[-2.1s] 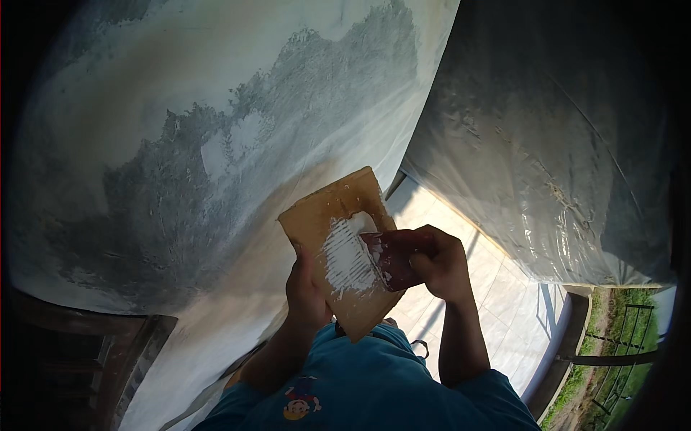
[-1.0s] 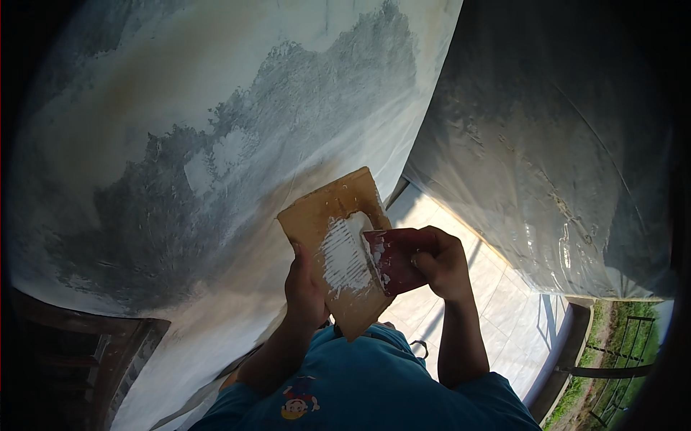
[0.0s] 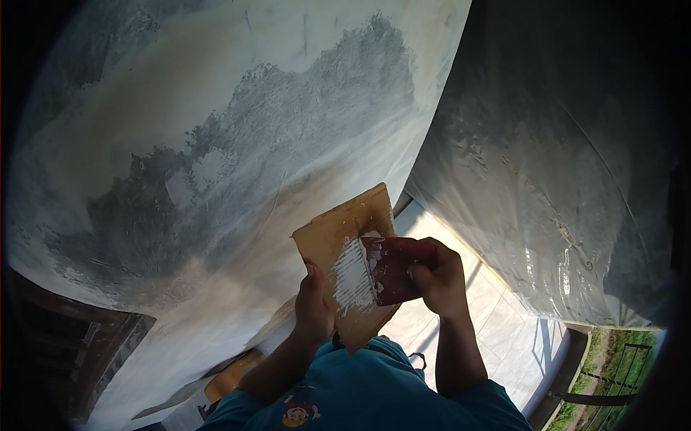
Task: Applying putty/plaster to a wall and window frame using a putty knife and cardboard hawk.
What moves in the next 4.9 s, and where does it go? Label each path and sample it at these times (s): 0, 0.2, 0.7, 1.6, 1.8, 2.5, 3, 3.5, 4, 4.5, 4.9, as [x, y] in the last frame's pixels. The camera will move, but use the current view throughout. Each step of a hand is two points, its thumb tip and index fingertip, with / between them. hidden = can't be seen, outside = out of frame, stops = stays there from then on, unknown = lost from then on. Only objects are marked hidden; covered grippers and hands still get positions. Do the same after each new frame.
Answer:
brown cardboard hawk with putty: [347, 260] [351, 257] [352, 259] [348, 249] [349, 244] [371, 206] [356, 222] [353, 231] [349, 237] stops
red plastic putty spreader: [395, 268] [405, 262] [406, 264] [423, 243] [450, 213] [443, 106] [404, 56] [398, 44] [373, 74] [369, 98] [358, 92]
right hand: [414, 268]/[406, 251] [425, 262]/[417, 245] [424, 266]/[418, 247] [432, 251]/[439, 235] [458, 225]/[466, 212] [448, 117]/[444, 102] [399, 83]/[406, 45] [392, 82]/[399, 42] [376, 104]/[374, 65] [381, 116]/[372, 83] [367, 116]/[360, 78]

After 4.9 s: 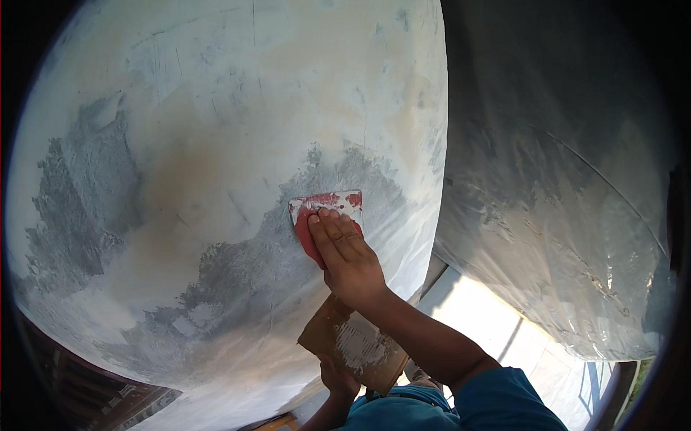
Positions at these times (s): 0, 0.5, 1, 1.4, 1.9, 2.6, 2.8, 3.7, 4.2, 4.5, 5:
brown cardboard hawk with putty: [356, 338] [358, 334] [358, 329] [356, 334] [358, 329] [355, 335] [361, 332] [403, 304] [425, 287] [422, 281] [420, 279]
red plastic putty spreader: [325, 223] [337, 241] [345, 213] [326, 245] [365, 189] [337, 243] [411, 256] [451, 301] [462, 280] [458, 276] [464, 273]
left hand: [317, 355]/[332, 334] [319, 349]/[334, 329] [318, 347]/[334, 328] [316, 350]/[332, 332] [316, 346]/[334, 327] [317, 348]/[335, 330] [320, 346]/[340, 330] [366, 308]/[391, 301] [387, 283]/[410, 279] [393, 280]/[415, 278] [388, 279]/[406, 272]
right hand: [340, 242]/[321, 210] [358, 258]/[339, 225] [364, 239]/[349, 203] [352, 260]/[332, 227] [385, 216]/[369, 182] [353, 256]/[331, 232] [425, 282]/[416, 254] [458, 296]/[454, 291] [466, 273]/[461, 270] [464, 271]/[461, 268] [469, 267]/[464, 264]

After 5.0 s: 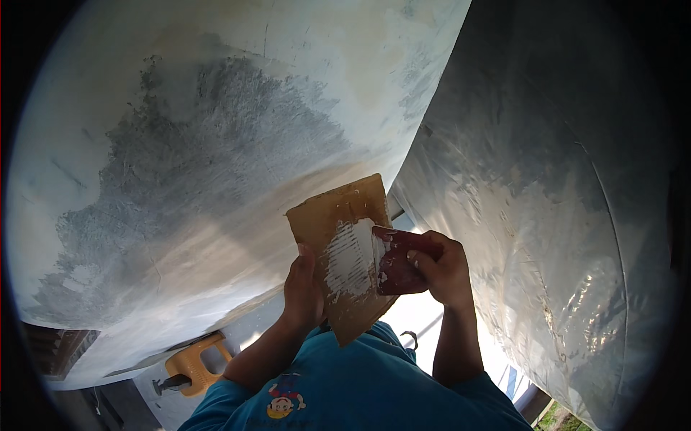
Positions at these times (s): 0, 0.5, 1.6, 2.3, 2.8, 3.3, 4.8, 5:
brown cardboard hawk with putty: [344, 253] [350, 261] [348, 257] [350, 258] [340, 255] [305, 283] hidden [278, 294]
red plastic putty spreader: [405, 261] [405, 265] [395, 257] [393, 263] [374, 268] [353, 163] [352, 109] [283, 172]
left hand: [300, 246]/[332, 236] [305, 243]/[338, 235] [310, 252]/[341, 245] [320, 255]/[350, 248] [327, 261]/[346, 255] [262, 281]/[292, 273] unknown
right hand: [413, 257]/[409, 249] [411, 259]/[407, 251] [404, 250]/[401, 242] [400, 254]/[398, 245] [377, 271]/[378, 256] [359, 183]/[354, 159] [339, 153]/[342, 117] [306, 187]/[299, 159]

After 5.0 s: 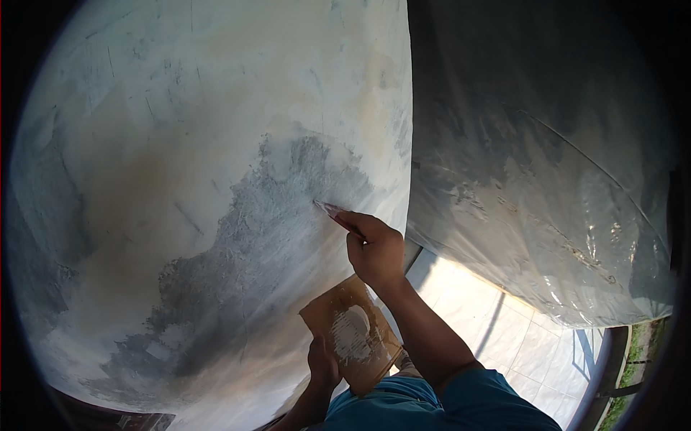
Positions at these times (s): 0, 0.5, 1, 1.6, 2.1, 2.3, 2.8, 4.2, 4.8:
brown cardboard hawk with putty: [352, 333] [355, 331] [357, 330] [350, 334] [350, 327] [354, 325] [355, 327] [362, 325] [367, 326]
red plastic putty spreader: [339, 218] [370, 169] [356, 150] [330, 241] [340, 237] [365, 148] [342, 165] [346, 194] [346, 206]
right hand: [358, 223]/[348, 205] [379, 191]/[370, 170] [364, 182]/[361, 154] [347, 251]/[335, 229] [360, 249]/[349, 223] [369, 187]/[367, 155] [346, 201]/[340, 170] [350, 225]/[340, 199] [357, 225]/[349, 196]

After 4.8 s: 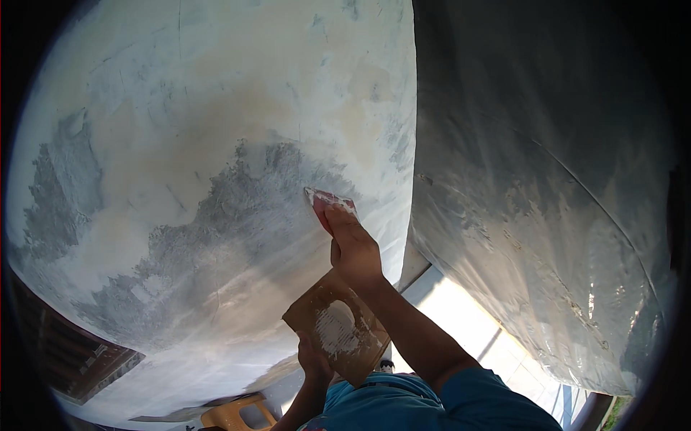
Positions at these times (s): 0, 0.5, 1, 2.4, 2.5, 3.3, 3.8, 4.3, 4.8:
brown cardboard hawk with putty: [337, 326] [328, 335] [343, 319] hidden hidden [348, 297] [351, 296] stops
red plastic putty spreader: [330, 209] [321, 215] [429, 289] [411, 346] [409, 345] [401, 331] [395, 325] [401, 319] [386, 314]
right hand: [339, 229]/[334, 201] [323, 241]/[314, 217] [444, 300]/[447, 283] [423, 345]/[426, 330] [421, 343]/[424, 329] [413, 328]/[415, 315] [404, 324]/[405, 310] [407, 318]/[408, 304] [397, 314]/[398, 301]

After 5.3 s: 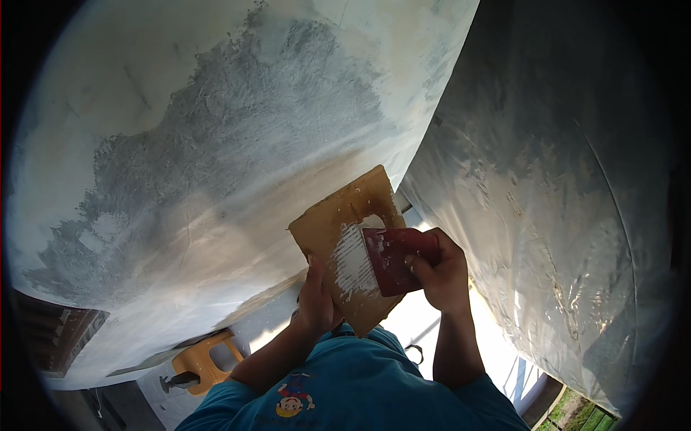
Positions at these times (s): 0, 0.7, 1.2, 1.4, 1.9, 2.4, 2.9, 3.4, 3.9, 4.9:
brown cardboard hawk with putty: [351, 247] [357, 248] [361, 248] [361, 250] [361, 251] [363, 253] [363, 254] [363, 256] [346, 261] [286, 269]
red plastic putty spreader: [397, 259] [406, 257] [406, 260] [406, 261] [408, 262] [410, 262] [416, 263] [410, 265] [414, 209] [314, 112]

